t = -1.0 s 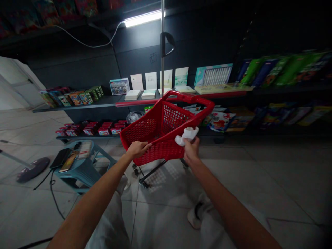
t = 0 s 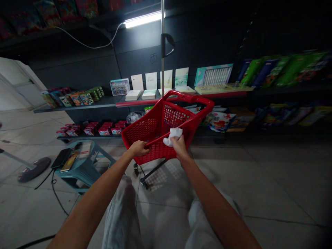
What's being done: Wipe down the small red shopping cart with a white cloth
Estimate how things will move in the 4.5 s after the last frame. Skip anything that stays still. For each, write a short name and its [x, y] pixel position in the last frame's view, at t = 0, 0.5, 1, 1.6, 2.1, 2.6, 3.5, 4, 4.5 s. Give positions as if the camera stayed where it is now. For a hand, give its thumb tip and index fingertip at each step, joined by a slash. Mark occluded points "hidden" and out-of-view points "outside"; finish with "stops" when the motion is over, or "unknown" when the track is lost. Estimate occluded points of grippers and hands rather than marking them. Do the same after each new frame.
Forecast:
white cloth: [173, 136] [170, 137] [169, 138] [167, 140] [166, 140] [153, 157] [187, 151] [147, 162] [192, 145]
right hand: [171, 138]/[175, 135] [169, 137]/[173, 135] [168, 138]/[171, 136] [166, 140]/[167, 137] [166, 140]/[166, 138] [152, 156]/[154, 151] [185, 149]/[189, 148] [147, 162]/[150, 160] [191, 145]/[195, 142]

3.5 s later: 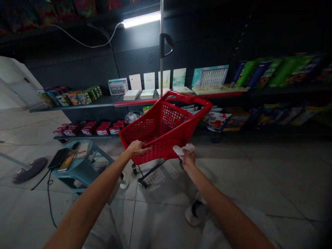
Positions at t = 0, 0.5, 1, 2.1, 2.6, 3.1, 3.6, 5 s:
small red shopping cart: [161, 132] [165, 133] [162, 131] [160, 134] [159, 134] [157, 136] [155, 138] [157, 134]
white cloth: [184, 149] [144, 161] [189, 144] [174, 130] [183, 120] [173, 116] [175, 118] [163, 120]
left hand: [151, 148]/[144, 152] [151, 145]/[145, 152] [149, 143]/[143, 151] [140, 146]/[133, 151] [140, 147]/[133, 152] [135, 153]/[127, 156] [130, 148]/[124, 151] [159, 128]/[155, 136]
right hand: [182, 148]/[186, 147] [145, 161]/[148, 159] [187, 144]/[191, 141] [173, 136]/[169, 134] [187, 123]/[181, 119] [177, 114]/[175, 114] [179, 118]/[176, 116] [168, 122]/[166, 118]

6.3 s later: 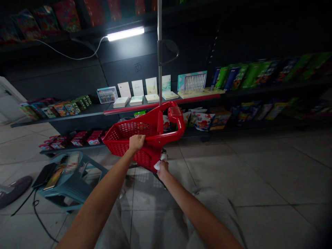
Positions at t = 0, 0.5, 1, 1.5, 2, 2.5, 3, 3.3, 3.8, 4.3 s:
white cloth: hidden [159, 151] [186, 136] [164, 138] [164, 140] [167, 128] [169, 121] [171, 121] [166, 123] [166, 124]
left hand: [144, 135]/[143, 142] [139, 136]/[139, 143] [141, 136]/[140, 144] [139, 137]/[139, 144] [138, 138]/[137, 145] [136, 138]/[133, 144] [132, 142]/[127, 144] [129, 139]/[131, 144] [153, 130]/[153, 129] [159, 140]/[150, 135]

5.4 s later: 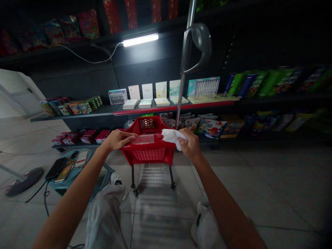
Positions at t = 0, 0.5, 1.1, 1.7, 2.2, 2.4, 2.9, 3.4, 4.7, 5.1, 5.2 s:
small red shopping cart: [149, 142] [151, 143] [153, 142] [156, 142] [156, 140] [155, 137] [157, 139] [150, 139] [146, 142] [144, 142] [144, 142]
white cloth: [173, 137] [167, 143] [199, 122] [168, 134] [158, 131] [152, 105] [145, 131] [125, 134] [166, 140] [159, 141] [158, 142]
left hand: [134, 137]/[134, 136] [145, 135]/[143, 139] [141, 134]/[140, 137] [136, 128]/[135, 133] unknown
right hand: [178, 138]/[177, 138] [172, 144]/[171, 145] [203, 132]/[207, 122] [169, 137]/[170, 133] [158, 133]/[158, 131] [151, 108]/[152, 104] [145, 133]/[146, 129] [133, 143]/[132, 142] [177, 135]/[169, 132] [166, 138]/[160, 134] [165, 141]/[160, 137]

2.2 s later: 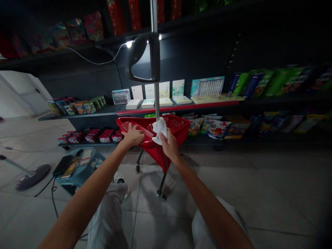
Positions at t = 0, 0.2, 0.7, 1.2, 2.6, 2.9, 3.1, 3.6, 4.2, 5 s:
small red shopping cart: [158, 139] [157, 137] [160, 138] [152, 138] [149, 141] stops
white cloth: [160, 130] [154, 105] [147, 130] [128, 133] [169, 140] [161, 140] [160, 141] [149, 143] [148, 141] [150, 141]
right hand: [160, 132]/[160, 130] [154, 108]/[155, 104] [148, 132]/[148, 128] [136, 142]/[134, 140] [179, 135]/[171, 132] [168, 138]/[163, 134] [167, 140]/[163, 136] unknown

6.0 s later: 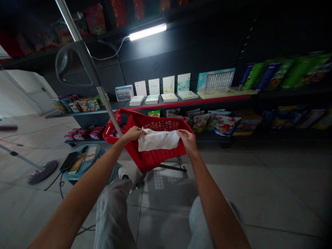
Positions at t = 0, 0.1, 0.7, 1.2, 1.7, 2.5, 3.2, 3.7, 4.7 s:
white cloth: [159, 140] [161, 140] [161, 139] [159, 139] [162, 141] [179, 141] [163, 131] [161, 135] [157, 133]
left hand: [143, 133]/[145, 136] [146, 133]/[145, 137] [149, 133]/[145, 138] [144, 129]/[143, 134] [145, 131]/[143, 136] [152, 148]/[144, 143] [153, 138]/[152, 132] [153, 135]/[154, 135] [150, 127]/[149, 119]
right hand: [178, 132]/[177, 131] [176, 133]/[177, 131] [178, 134]/[178, 131] [177, 134]/[180, 129] [156, 141]/[154, 138] [170, 142]/[169, 136] [167, 132]/[162, 131] [167, 131]/[161, 132] [168, 132]/[176, 125]

